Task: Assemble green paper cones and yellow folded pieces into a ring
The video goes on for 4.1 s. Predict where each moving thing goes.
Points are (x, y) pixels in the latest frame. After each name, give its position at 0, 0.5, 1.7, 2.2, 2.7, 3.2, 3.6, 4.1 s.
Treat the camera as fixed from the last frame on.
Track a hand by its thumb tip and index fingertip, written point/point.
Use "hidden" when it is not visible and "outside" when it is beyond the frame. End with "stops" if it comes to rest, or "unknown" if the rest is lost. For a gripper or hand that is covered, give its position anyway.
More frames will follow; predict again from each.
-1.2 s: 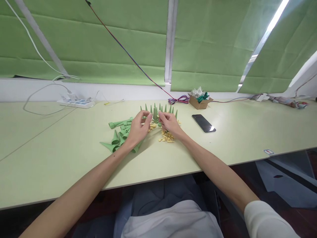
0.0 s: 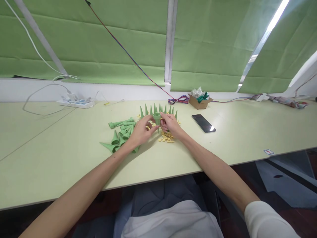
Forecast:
left hand: (159, 126)/(155, 125) (158, 120)/(155, 126) (157, 123)/(156, 123) (155, 117)/(154, 128) (159, 120)/(156, 128) (157, 125)/(154, 124) (156, 119)/(153, 123) (157, 119)/(153, 124)

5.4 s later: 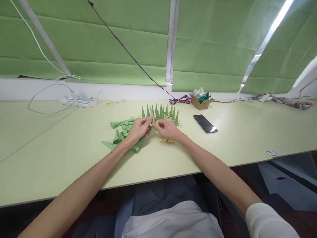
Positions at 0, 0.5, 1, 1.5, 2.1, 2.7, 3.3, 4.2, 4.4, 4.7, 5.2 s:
green paper cone: (153, 122) (153, 122) (154, 123) (154, 123) (153, 122) (150, 122) (152, 130) stops
left hand: (156, 117)/(157, 124) (155, 117)/(157, 124) (155, 117)/(158, 125) (156, 117)/(158, 125) (156, 117)/(156, 127) (154, 115)/(150, 122) (157, 124)/(152, 129) (157, 119)/(154, 124) (158, 120)/(154, 124) (158, 120)/(154, 125) (157, 122)/(154, 125)
right hand: (152, 125)/(163, 129) (153, 126)/(162, 131) (153, 127)/(159, 133) (153, 126)/(158, 133) (151, 126)/(157, 132) (156, 117)/(164, 127) (163, 122)/(162, 124) (165, 127)/(162, 128) (164, 127)/(162, 128) (163, 127)/(162, 128) (156, 122)/(159, 123)

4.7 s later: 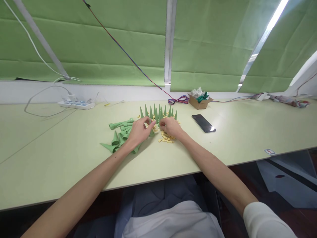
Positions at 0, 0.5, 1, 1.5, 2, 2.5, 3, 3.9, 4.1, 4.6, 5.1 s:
green paper cone: (151, 130) (150, 131) (150, 130) (150, 130) (149, 124) (153, 127) (147, 122) stops
small yellow folded piece: (160, 126) (156, 123) (153, 122) (153, 122) (158, 119) (158, 118) (158, 118) (155, 119) stops
left hand: (156, 121)/(152, 126) (156, 123)/(153, 126) (154, 122)/(152, 126) (154, 122)/(152, 126) (157, 126)/(153, 129) (159, 131)/(155, 134) (155, 120)/(152, 123) stops
right hand: (162, 127)/(161, 128) (155, 123)/(157, 123) (154, 123)/(155, 124) (154, 124)/(154, 125) (158, 118)/(158, 121) (159, 118)/(158, 121) (158, 117)/(158, 121) (156, 120)/(156, 123) (155, 121)/(154, 124) stops

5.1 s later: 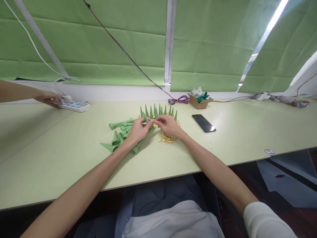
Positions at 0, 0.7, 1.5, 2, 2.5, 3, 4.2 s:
right hand: (154, 121)/(156, 126) (155, 120)/(162, 127) (154, 120)/(161, 126) (155, 118)/(162, 128) (154, 119)/(161, 128) (155, 121)/(159, 126) (155, 121)/(159, 125)

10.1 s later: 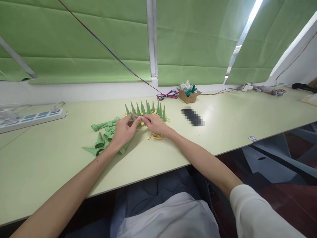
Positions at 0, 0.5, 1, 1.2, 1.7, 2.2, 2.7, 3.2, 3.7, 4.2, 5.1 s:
green paper cone: (136, 121) (137, 122) (137, 122) (138, 122) (138, 121) (138, 121) (142, 123) (144, 123) (144, 125) (145, 126) (149, 121)
left hand: (141, 118)/(140, 122) (143, 120)/(141, 123) (143, 121)/(142, 124) (144, 121)/(144, 124) (144, 123)/(143, 120) (145, 125)/(142, 119) (144, 128)/(144, 118) (144, 128)/(146, 120) (143, 127)/(145, 121) (141, 125)/(144, 118) (143, 125)/(146, 122)
right hand: (141, 117)/(148, 124) (142, 117)/(148, 125) (142, 116)/(150, 124) (143, 116)/(151, 123) (143, 112)/(154, 121) (144, 112)/(147, 118) (139, 119)/(145, 124) (140, 117)/(149, 122) (140, 117)/(149, 122) (142, 118)/(150, 123) (148, 114)/(154, 119)

